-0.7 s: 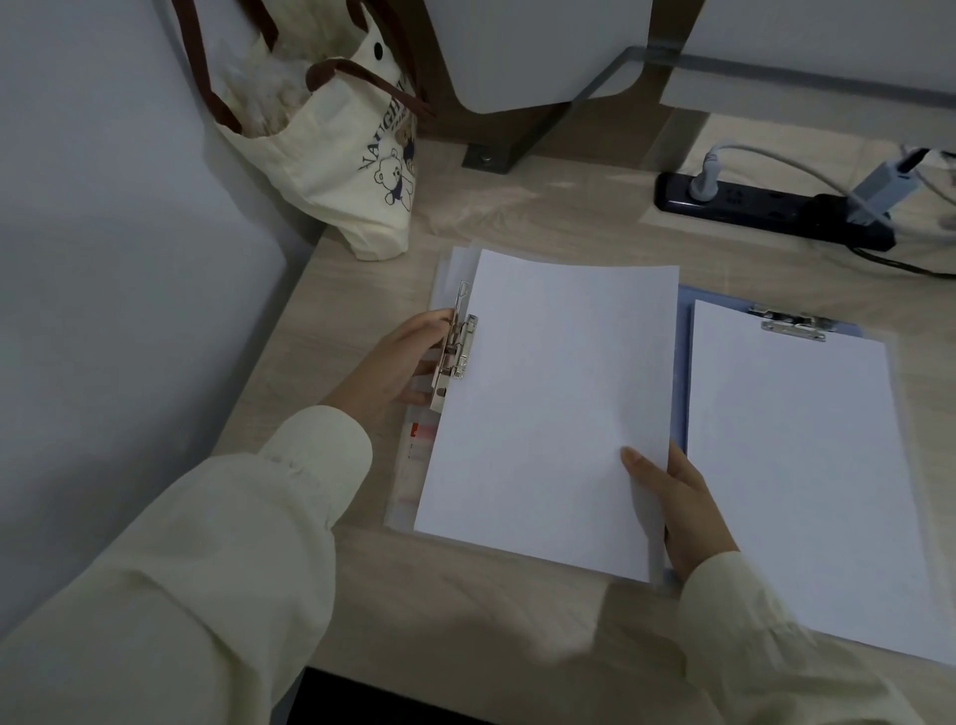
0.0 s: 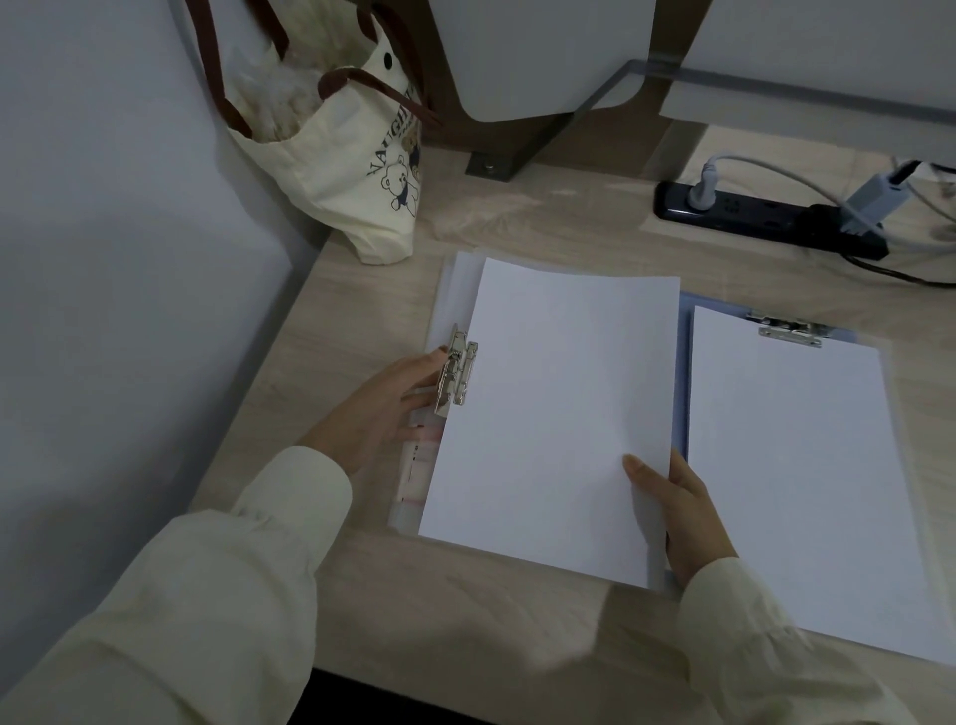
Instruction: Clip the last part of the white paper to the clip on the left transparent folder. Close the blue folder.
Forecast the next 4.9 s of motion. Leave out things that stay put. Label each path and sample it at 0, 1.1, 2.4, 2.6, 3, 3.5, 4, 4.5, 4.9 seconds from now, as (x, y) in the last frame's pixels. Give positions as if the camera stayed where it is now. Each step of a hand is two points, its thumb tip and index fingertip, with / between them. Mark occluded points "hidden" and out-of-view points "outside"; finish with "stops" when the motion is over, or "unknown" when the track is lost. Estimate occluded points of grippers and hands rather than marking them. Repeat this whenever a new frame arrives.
transparent folder with metal clips: (677, 453) (686, 451) (816, 472) (828, 480) (705, 397) (520, 406) (533, 404) (547, 403) (547, 403)
blue folder: (683, 381) (683, 381) (683, 381) (683, 381) (683, 381) (683, 381) (683, 381) (756, 454) (885, 387)
left hand: (446, 352)/(457, 362) (447, 406)/(464, 408) (762, 503)/(729, 502) (791, 488)/(755, 494) (633, 413)/(602, 416) (447, 425)/(411, 390) (444, 411)/(418, 357) (628, 517)/(592, 432) (627, 489)/(588, 421)
right hand: (625, 456)/(622, 435) (619, 452)/(663, 417) (915, 504)/(908, 477) (921, 519)/(915, 517) (806, 444)/(800, 427) (621, 437)/(626, 426) (714, 475)/(731, 453) (858, 534)/(872, 556) outside

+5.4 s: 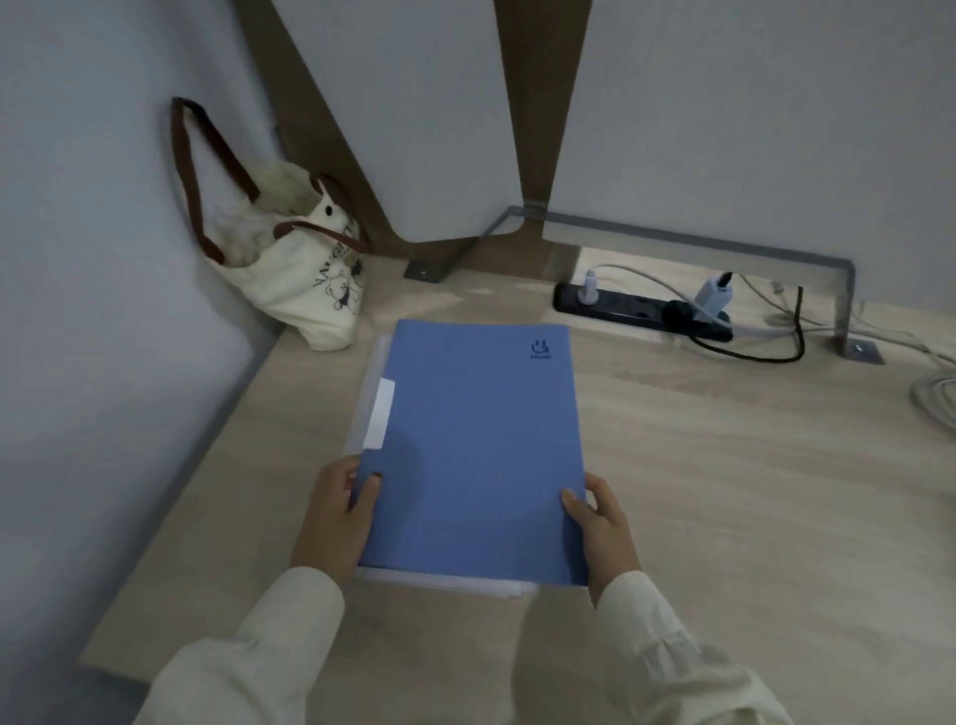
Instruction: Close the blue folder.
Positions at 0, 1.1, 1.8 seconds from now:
transparent folder with metal clips: (448, 463) (434, 445) (432, 365)
blue folder: (475, 448) (340, 388) (342, 270)
left hand: (378, 474)/(376, 460) (371, 547)/(347, 447) (364, 443)/(357, 354)
right hand: (560, 492)/(555, 486) (473, 563)/(516, 468) (453, 461)/(497, 391)

